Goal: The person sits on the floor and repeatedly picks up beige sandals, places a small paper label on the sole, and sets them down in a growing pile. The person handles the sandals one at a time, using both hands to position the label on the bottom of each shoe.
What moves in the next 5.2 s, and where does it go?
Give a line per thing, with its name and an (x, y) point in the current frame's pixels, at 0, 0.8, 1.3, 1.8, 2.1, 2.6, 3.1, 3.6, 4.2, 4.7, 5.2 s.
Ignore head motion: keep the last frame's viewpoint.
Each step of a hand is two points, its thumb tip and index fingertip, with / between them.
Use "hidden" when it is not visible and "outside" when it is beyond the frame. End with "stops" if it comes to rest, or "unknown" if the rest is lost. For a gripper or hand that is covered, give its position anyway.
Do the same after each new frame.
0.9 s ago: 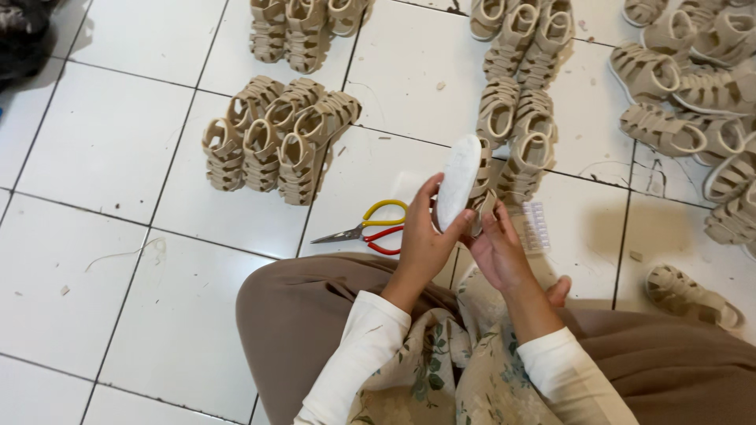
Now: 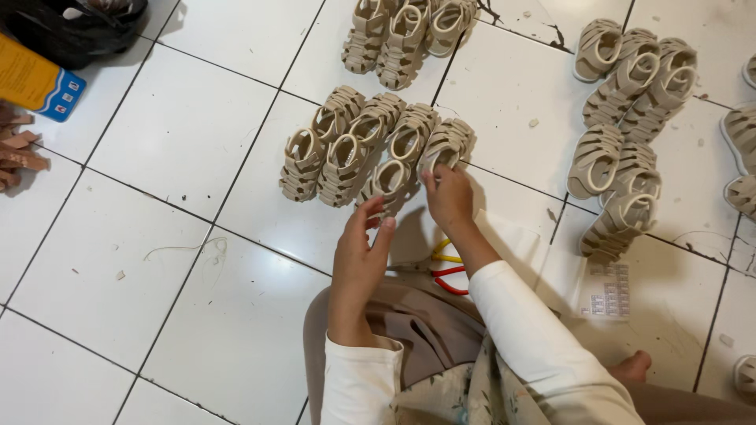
beige sandal with white sole: (747, 377) (747, 377) (747, 377) (723, 344) (680, 270) (501, 211) (492, 207) (479, 221) (499, 222) stops
left hand: (389, 222)/(379, 201) (414, 236)/(399, 213) (556, 295)/(545, 262) (549, 280)/(542, 258) (575, 290)/(566, 265) (568, 272)/(515, 216) (562, 265)/(511, 209) (524, 245)/(515, 223) (538, 242)/(530, 223) stops
right hand: (425, 172)/(434, 178) (628, 263)/(643, 233) outside outside (734, 328)/(721, 300) (563, 304)/(558, 271) (635, 296)/(634, 282) (613, 301)/(613, 286) stops

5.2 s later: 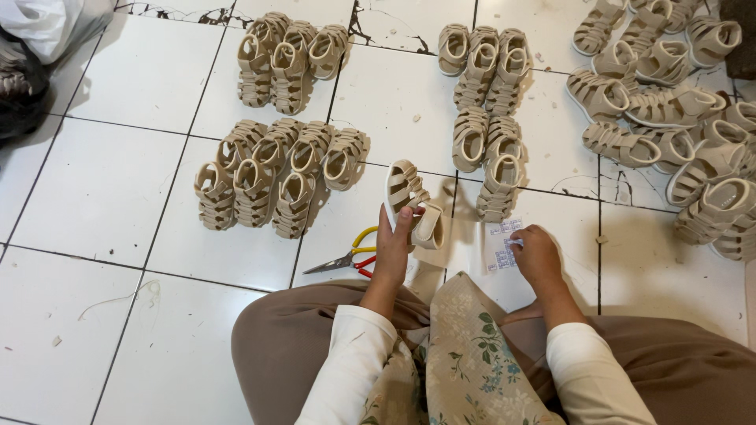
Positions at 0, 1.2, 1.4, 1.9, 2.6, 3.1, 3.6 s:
beige sandal with white sole: (412, 205) (443, 231) (444, 231) (446, 233) (437, 229) (401, 205) (325, 218)
small paper label: (516, 243) hidden hidden hidden (445, 239) hidden hidden
left hand: (404, 208)/(408, 198) (409, 219)/(451, 221) (412, 221)/(444, 217) (412, 221)/(447, 220) (406, 219)/(448, 221) (391, 220)/(376, 196) (244, 230)/(223, 218)
right hand: (513, 247)/(515, 239) (482, 248)/(479, 237) (476, 250)/(466, 236) (474, 254)/(462, 233) (473, 251)/(445, 232) (439, 224)/(432, 212) (337, 221)/(336, 216)

